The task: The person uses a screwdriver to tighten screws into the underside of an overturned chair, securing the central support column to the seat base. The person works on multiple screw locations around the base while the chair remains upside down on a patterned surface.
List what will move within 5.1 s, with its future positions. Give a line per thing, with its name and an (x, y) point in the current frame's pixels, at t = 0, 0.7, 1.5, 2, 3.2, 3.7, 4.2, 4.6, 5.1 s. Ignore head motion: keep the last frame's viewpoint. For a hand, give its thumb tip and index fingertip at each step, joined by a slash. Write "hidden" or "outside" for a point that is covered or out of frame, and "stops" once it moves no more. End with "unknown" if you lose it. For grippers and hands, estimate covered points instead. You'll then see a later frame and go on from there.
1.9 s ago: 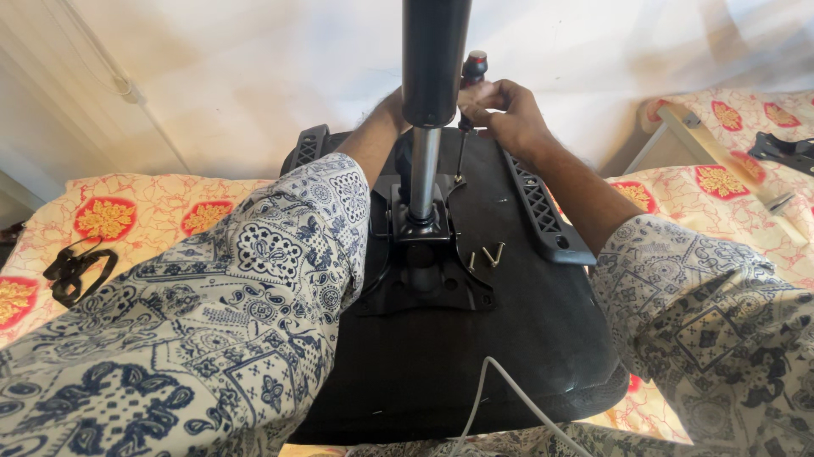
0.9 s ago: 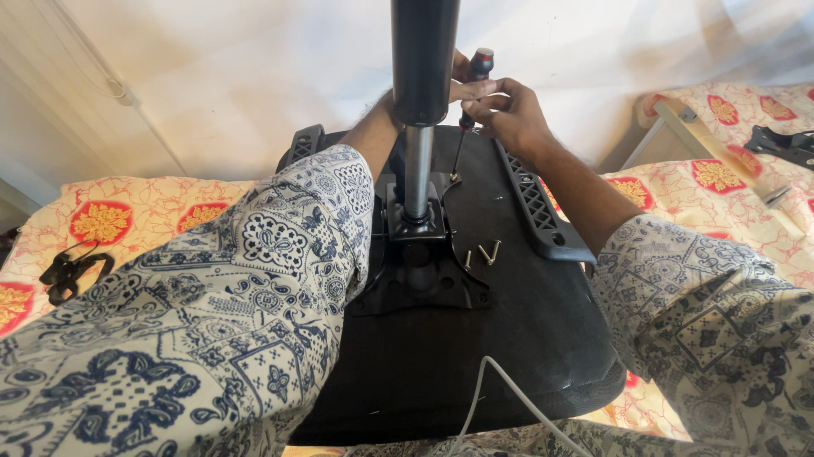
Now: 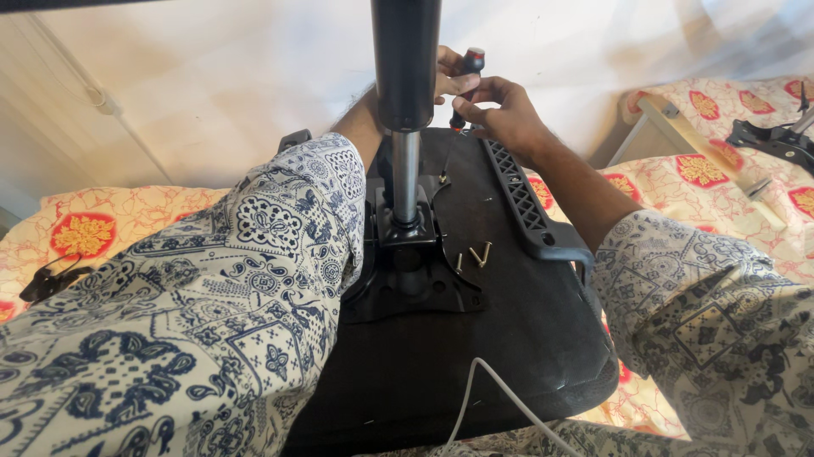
left hand: (475, 81)/(471, 71) (466, 94)/(457, 95) (461, 87)/(467, 77) (457, 90)/(461, 63) (471, 93)/(469, 70) (468, 92)/(467, 81) (473, 92)/(461, 84) (463, 87)/(465, 92) (463, 85)/(465, 92)
right hand: (460, 104)/(468, 98) (449, 110)/(457, 101) (451, 110)/(451, 104) (448, 108)/(454, 110) (446, 112)/(450, 98) (446, 108)/(456, 99) (448, 105)/(459, 95) (448, 107)/(459, 99) (448, 105)/(456, 103)

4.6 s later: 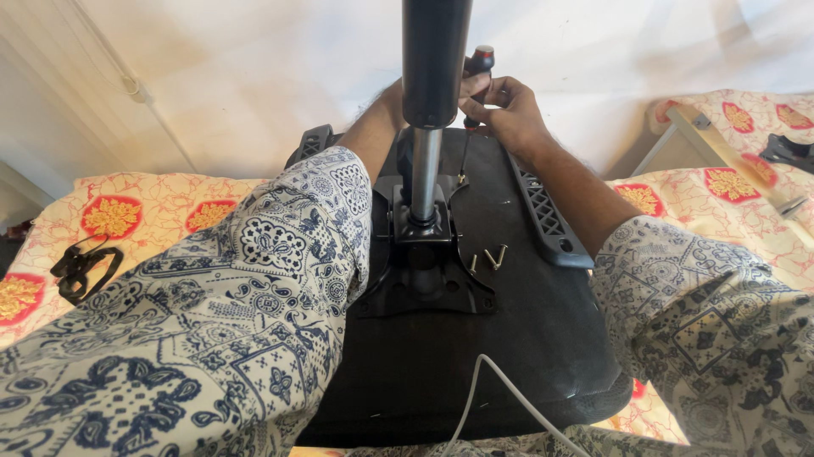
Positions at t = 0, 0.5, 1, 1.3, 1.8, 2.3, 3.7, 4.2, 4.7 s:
left hand: (483, 83)/(484, 88) (483, 81)/(485, 88) (472, 79)/(478, 66) (485, 83)/(483, 83) (478, 80)/(474, 75) (477, 84)/(475, 81) (494, 125)/(461, 111) (484, 110)/(475, 94) (478, 111)/(468, 97)
right hand: (466, 103)/(478, 96) (466, 102)/(474, 99) (466, 97)/(479, 95) (461, 104)/(471, 98) (469, 101)/(481, 98) (466, 102)/(475, 93) (480, 95)/(484, 64) (482, 74)/(496, 60) (471, 71)/(481, 60)

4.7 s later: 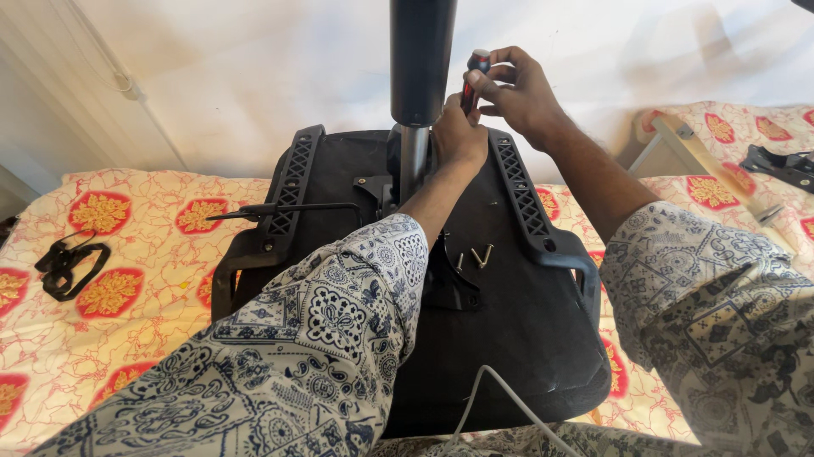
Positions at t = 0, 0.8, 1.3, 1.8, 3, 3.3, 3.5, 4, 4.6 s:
left hand: (477, 115)/(467, 100) (484, 105)/(466, 104) (483, 106)/(461, 102) (481, 108)/(462, 105) (479, 108)/(460, 98) (479, 110)/(462, 100) (480, 106)/(458, 93) (474, 109)/(453, 96) (475, 96)/(464, 97)

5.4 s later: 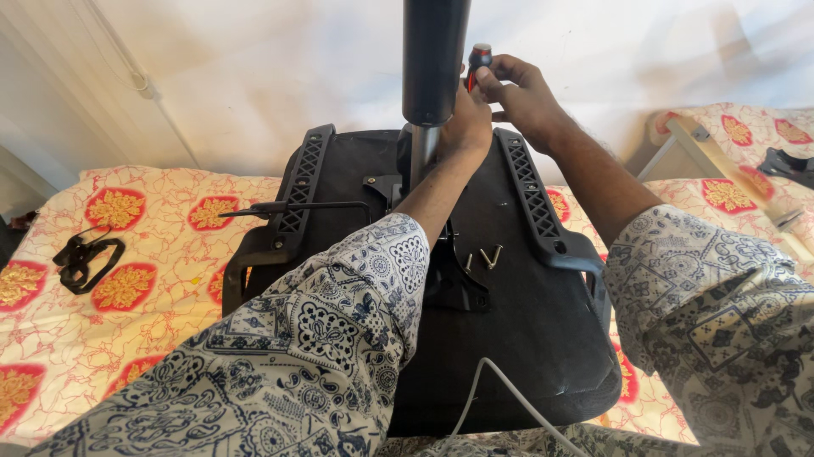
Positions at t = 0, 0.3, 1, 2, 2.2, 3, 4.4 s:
left hand: (480, 84)/(461, 69) (491, 70)/(474, 67) (484, 74)/(480, 79) (501, 81)/(476, 85) (489, 75)/(471, 83) (505, 80)/(477, 81) (491, 66)/(469, 64)
right hand: (482, 71)/(475, 80) (496, 74)/(486, 71) (487, 121)/(477, 104) (479, 124)/(477, 96) (481, 123)/(470, 99) (483, 120)/(485, 92) (483, 107)/(472, 96)

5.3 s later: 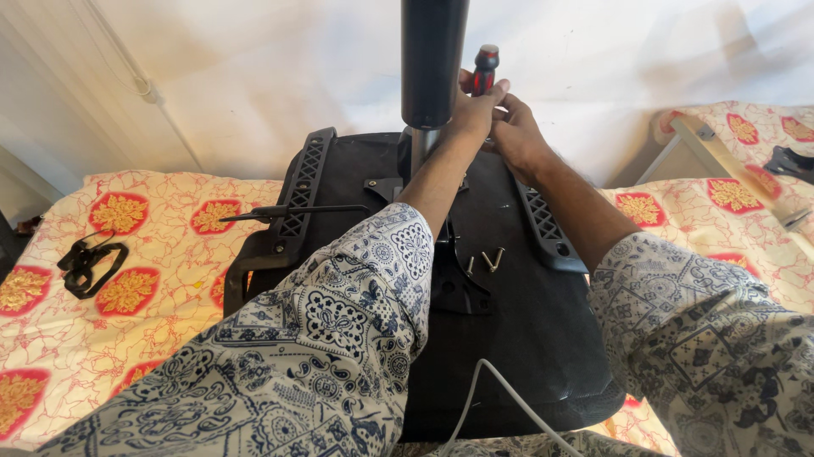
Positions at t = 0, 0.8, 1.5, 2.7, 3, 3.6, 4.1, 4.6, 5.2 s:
red and black screwdriver: (481, 89) (477, 84) (474, 80) hidden hidden (492, 113) (478, 236) (504, 244) (479, 139)
long silver screw: hidden (468, 182) hidden hidden hidden hidden hidden hidden (508, 252)
left hand: (504, 82)/(483, 85) (501, 79)/(474, 75) (498, 72)/(475, 79) (476, 61)/(464, 66) (474, 61)/(462, 64) (506, 80)/(492, 86) (494, 213)/(498, 225) (504, 251)/(496, 228) (403, 137)/(399, 135)
right hand: (480, 116)/(477, 100) (467, 177)/(465, 167) (465, 179)/(471, 166) (471, 179)/(471, 163) (472, 179)/(480, 163) (490, 210)/(491, 197) (504, 242)/(502, 235) (490, 214)/(490, 235) (459, 121)/(449, 117)

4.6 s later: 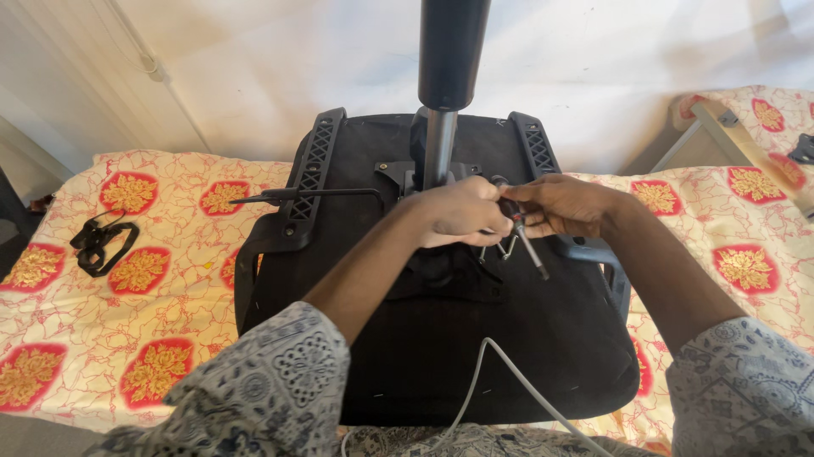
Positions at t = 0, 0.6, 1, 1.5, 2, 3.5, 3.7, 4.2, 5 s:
red and black screwdriver: (514, 218) (490, 107) (432, 90) (375, 99) (388, 100) (388, 105) (388, 105) (386, 103) (392, 107)
left hand: (513, 225)/(507, 202) (410, 105)/(406, 104) (427, 74)/(428, 78) (385, 81)/(371, 65) (399, 85)/(382, 62) (395, 101)/(383, 95) (396, 103)/(384, 96) (392, 101)/(382, 92) (399, 207)/(381, 159)
right hand: (501, 187)/(499, 209) (470, 87)/(459, 83) (455, 83)/(453, 79) (471, 127)/(470, 127) (415, 64)/(422, 42) (370, 73)/(385, 44) (371, 70)/(392, 41) (379, 72)/(390, 51) (381, 103)/(404, 98)

